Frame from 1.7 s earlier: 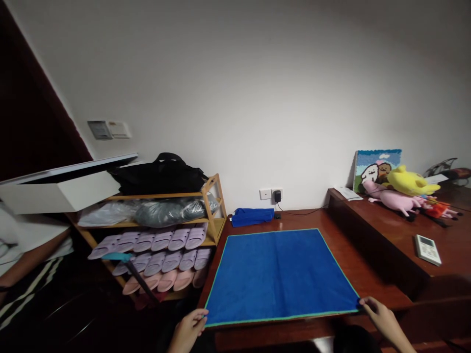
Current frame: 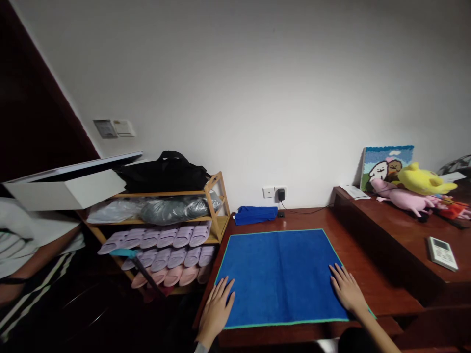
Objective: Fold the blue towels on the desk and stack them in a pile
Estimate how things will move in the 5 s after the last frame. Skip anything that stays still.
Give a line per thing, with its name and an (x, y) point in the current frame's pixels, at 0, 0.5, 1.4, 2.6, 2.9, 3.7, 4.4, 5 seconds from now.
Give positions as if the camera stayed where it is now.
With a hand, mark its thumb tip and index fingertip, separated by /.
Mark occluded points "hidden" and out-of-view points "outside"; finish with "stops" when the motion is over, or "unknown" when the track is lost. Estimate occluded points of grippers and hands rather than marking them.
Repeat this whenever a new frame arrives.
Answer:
left hand: (232, 293)/(234, 279) (232, 293)/(233, 278) (233, 294)/(233, 278) (272, 259)/(270, 250) (236, 259)/(233, 250) (235, 260)/(233, 250) (283, 240)/(281, 233) (237, 241)/(235, 234)
right hand: (332, 279)/(329, 266) (332, 279)/(330, 266) (279, 289)/(280, 273) (331, 272)/(331, 260) (331, 273)/(332, 261) (318, 240)/(319, 233) stops

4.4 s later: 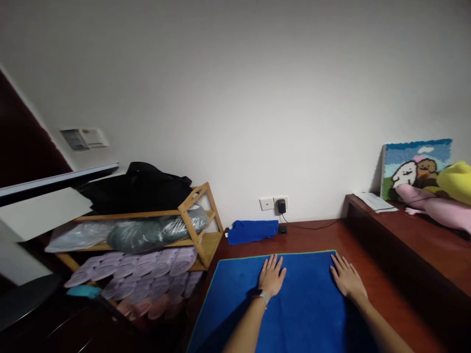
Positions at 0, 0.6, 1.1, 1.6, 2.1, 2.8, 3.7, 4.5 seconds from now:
left hand: (285, 268)/(283, 256) (229, 268)/(227, 257) (257, 257)/(254, 249) (230, 278)/(228, 265) (226, 279)/(224, 267) (226, 279)/(224, 266) (249, 268)/(246, 257) (222, 286)/(220, 273)

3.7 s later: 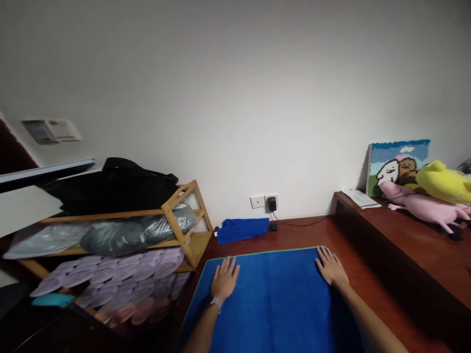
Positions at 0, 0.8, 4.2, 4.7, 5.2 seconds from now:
blue towel with green trim: (272, 302) (272, 302) (194, 344) outside outside
left hand: (238, 268)/(235, 257) (209, 288)/(208, 274) unknown
right hand: (316, 259)/(318, 248) (317, 261)/(319, 249) (232, 246)/(238, 244) (311, 283)/(312, 267) (383, 334)/(377, 319)

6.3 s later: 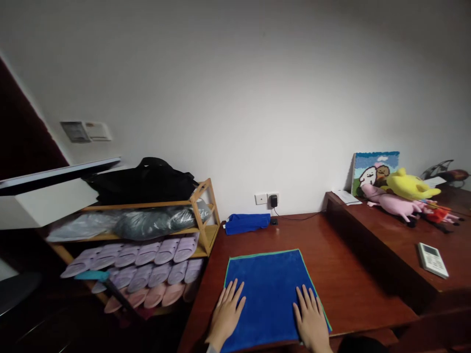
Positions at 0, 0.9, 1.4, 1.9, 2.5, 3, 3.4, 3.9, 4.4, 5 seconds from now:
blue towel with green trim: (268, 293) (272, 284) stops
left hand: (244, 298)/(243, 282) (252, 302)/(247, 285) (257, 288)/(254, 276) (283, 259)/(281, 248) (283, 256)/(281, 246) (279, 251)/(278, 244) (254, 252)/(251, 244) (254, 249)/(251, 242) (282, 252)/(279, 243) (249, 259)/(244, 250)
right hand: (293, 304)/(297, 287) (293, 266)/(293, 255) (290, 259)/(291, 249) (291, 254)/(292, 246) (290, 249)/(291, 241) stops

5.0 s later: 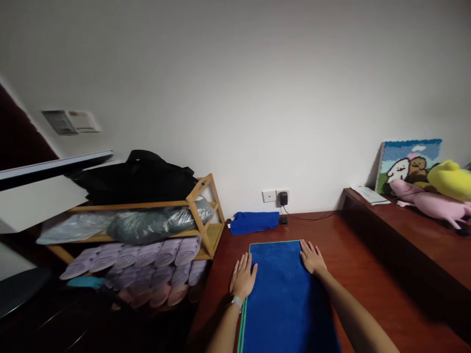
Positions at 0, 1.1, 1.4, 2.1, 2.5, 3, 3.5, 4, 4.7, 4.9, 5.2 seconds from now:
left hand: (256, 265)/(251, 254) (293, 296)/(287, 277) (259, 309)/(252, 287) (264, 310)/(257, 288) (318, 328)/(308, 298) (257, 335)/(248, 308) (258, 335)/(248, 308) (259, 338)/(248, 311) (278, 339)/(272, 309) unknown
right hand: (301, 252)/(301, 242) (306, 276)/(306, 261) (305, 276)/(308, 262) (311, 310)/(313, 288) (312, 313)/(310, 292) (311, 310)/(312, 288) (317, 335)/(314, 311) (317, 335)/(318, 308) (316, 336)/(317, 308) (316, 336)/(317, 308) (319, 340)/(315, 312)

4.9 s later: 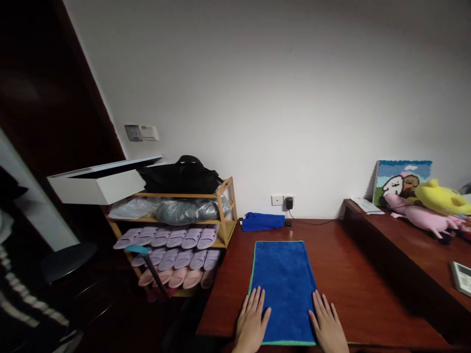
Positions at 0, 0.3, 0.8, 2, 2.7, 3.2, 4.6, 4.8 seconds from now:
blue towel with green trim: (283, 284) (283, 284) (283, 284) (311, 269) (326, 253) (328, 259) (325, 235) (325, 235)
right hand: (308, 312)/(311, 294) (310, 316)/(310, 297) (314, 336)/(312, 315) (306, 251)/(312, 244) (314, 262)/(317, 252) (313, 260)/(314, 250) (281, 231)/(276, 222) (272, 229)/(270, 223)

